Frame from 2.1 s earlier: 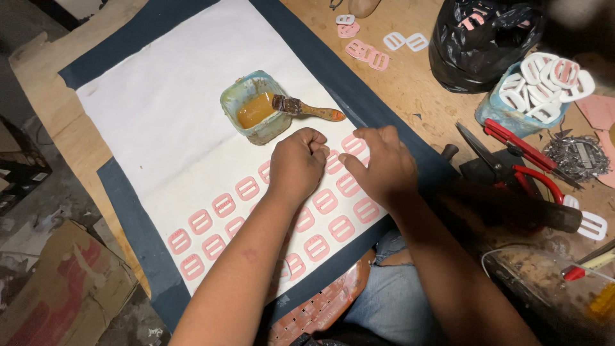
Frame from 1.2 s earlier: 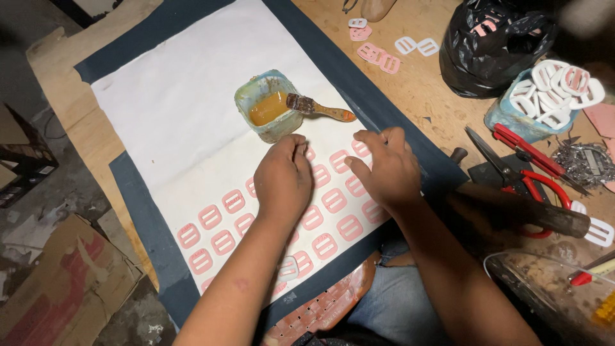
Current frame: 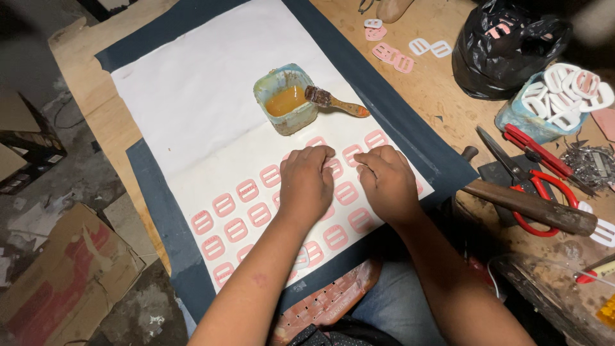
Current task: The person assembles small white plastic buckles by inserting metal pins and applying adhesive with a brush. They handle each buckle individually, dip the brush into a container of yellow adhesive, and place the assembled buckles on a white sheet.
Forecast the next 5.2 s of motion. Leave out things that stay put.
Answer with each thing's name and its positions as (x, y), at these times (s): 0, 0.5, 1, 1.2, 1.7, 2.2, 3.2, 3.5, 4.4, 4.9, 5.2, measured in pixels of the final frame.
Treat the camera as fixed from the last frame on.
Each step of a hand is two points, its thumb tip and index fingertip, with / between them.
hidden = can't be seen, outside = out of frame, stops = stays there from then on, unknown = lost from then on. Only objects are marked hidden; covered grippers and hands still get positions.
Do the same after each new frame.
pink slotted buckle: (333, 168) (340, 161) (344, 157) stops
pink slotted buckle: (313, 178) (313, 178) (313, 178) (313, 178) (313, 178) (313, 178) (313, 178) (313, 178) (321, 184) (321, 175) (325, 173)
left hand: (327, 171)/(332, 154) (327, 154)/(324, 143) (331, 150)/(329, 142) (330, 150)/(329, 141) (333, 151)/(329, 143) (334, 150)/(331, 142) (233, 223)/(232, 215) (234, 232)/(232, 223) (309, 183)/(308, 164) (318, 165)/(315, 157) (321, 165)/(314, 157)
right hand: (360, 169)/(357, 158) (366, 164)/(364, 152) (370, 161)/(366, 149) (369, 160)/(366, 149) (370, 163)/(366, 156) (366, 172)/(358, 156) (346, 185)/(343, 159) (346, 173)/(343, 156) (344, 174)/(347, 169) (361, 147)/(359, 141) (362, 151)/(362, 143)

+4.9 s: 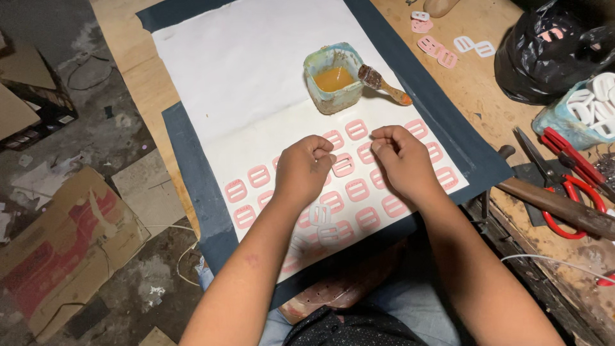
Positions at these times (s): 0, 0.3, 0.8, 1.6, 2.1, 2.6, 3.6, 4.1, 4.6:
pink and white buckle: (320, 215) (320, 215) (320, 215) (320, 215) (320, 215) (320, 215) (320, 215) (318, 212) (323, 194)
left hand: (331, 158)/(328, 149) (334, 159)/(328, 150) (333, 158)/(326, 150) (333, 158)/(325, 148) (338, 178)/(338, 166) (324, 204)/(326, 181) (313, 244)/(312, 226) (307, 231)/(307, 216) (313, 195)/(317, 184)
right hand: (374, 145)/(373, 139) (375, 149)/(375, 141) (374, 152)/(373, 142) (356, 170)/(349, 160) (353, 175)/(344, 161) (362, 166)/(358, 150) (349, 153)/(349, 148) (323, 211)/(324, 200) (342, 196)/(337, 190)

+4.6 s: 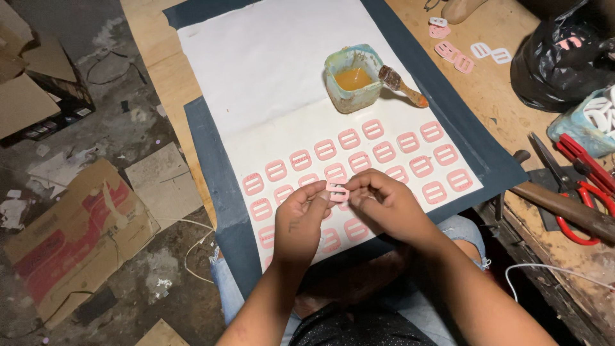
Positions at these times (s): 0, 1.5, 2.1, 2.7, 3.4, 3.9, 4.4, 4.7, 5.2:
pink and white buckle: (337, 192) (398, 122) stops
pink and white buckle: hidden (333, 206) (331, 206) (331, 205) (332, 205) (333, 206) (334, 206) (334, 204) (358, 209)
left hand: (326, 195)/(330, 184) (324, 219)/(325, 196) (324, 218)/(320, 199) (324, 216)/(320, 199) (324, 217)/(321, 200) (325, 217)/(322, 201) (325, 216)/(324, 202) (325, 215)/(322, 199) (344, 217)/(347, 205)
right hand: (354, 197)/(349, 190) (410, 120)/(423, 111) (405, 120)/(422, 112) (404, 119)/(421, 113) (406, 118)/(423, 112) (406, 118)/(422, 113) (405, 121)/(417, 119) (430, 103)/(432, 100) (407, 106)/(415, 85)

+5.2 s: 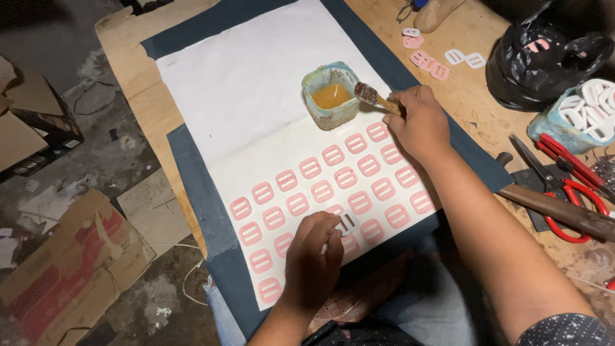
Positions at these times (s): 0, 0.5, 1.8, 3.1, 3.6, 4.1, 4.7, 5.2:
pink and white buckle: (346, 223) (337, 218) (397, 121) (397, 119) (393, 126) stops
left hand: (333, 232)/(336, 219) (326, 227)/(325, 212) (190, 275)/(187, 269) (376, 165)/(377, 147) (387, 145)/(379, 115) (382, 142)/(375, 116) stops
right hand: (388, 116)/(394, 95) (379, 103)/(379, 76) (406, 119)/(420, 107) (403, 120)/(402, 116) (397, 128)/(403, 118) (410, 122)/(413, 115) stops

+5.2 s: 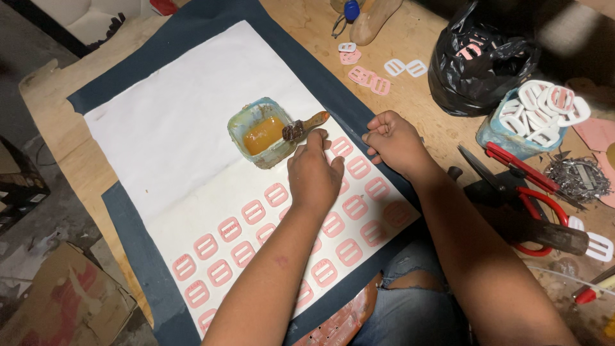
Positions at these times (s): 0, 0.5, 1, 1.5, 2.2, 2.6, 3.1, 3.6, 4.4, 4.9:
left hand: (338, 161)/(325, 135) (339, 162)/(326, 136) (324, 171)/(315, 141) (326, 173)/(318, 149) (311, 163)/(311, 153) (320, 167)/(314, 148) (328, 179)/(314, 157) (322, 175)/(308, 153) stops
right hand: (366, 137)/(369, 128) (350, 147)/(370, 131) (346, 150)/(370, 130) (347, 150)/(371, 131) (359, 130)/(365, 129) (335, 154)/(334, 153) (337, 153)/(335, 158) (353, 144)/(354, 141) (350, 147)/(351, 142) (336, 173)/(324, 165)

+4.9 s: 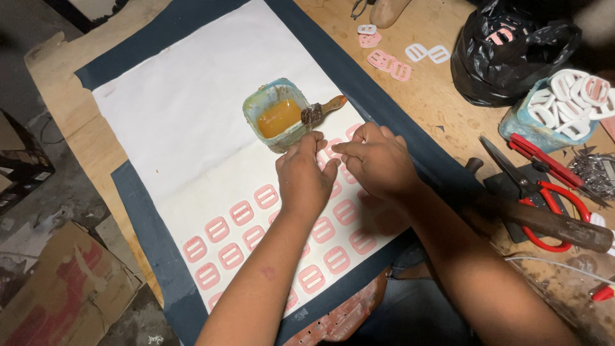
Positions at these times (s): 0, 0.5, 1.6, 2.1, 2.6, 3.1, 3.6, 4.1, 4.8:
left hand: (337, 163)/(322, 137) (301, 180)/(303, 152) (297, 160)/(300, 159) (302, 157)/(303, 160) (302, 158)/(304, 162) (300, 158)/(305, 162) (295, 159)/(298, 153) (273, 172)/(283, 157) (291, 175)/(287, 153)
right hand: (348, 161)/(337, 153) (343, 166)/(329, 160) (337, 149)/(335, 139) (347, 146)/(342, 134) (349, 146)/(342, 135) (344, 151)/(335, 144) (330, 174)/(316, 168) (313, 180)/(299, 165) (311, 178)/(308, 171)

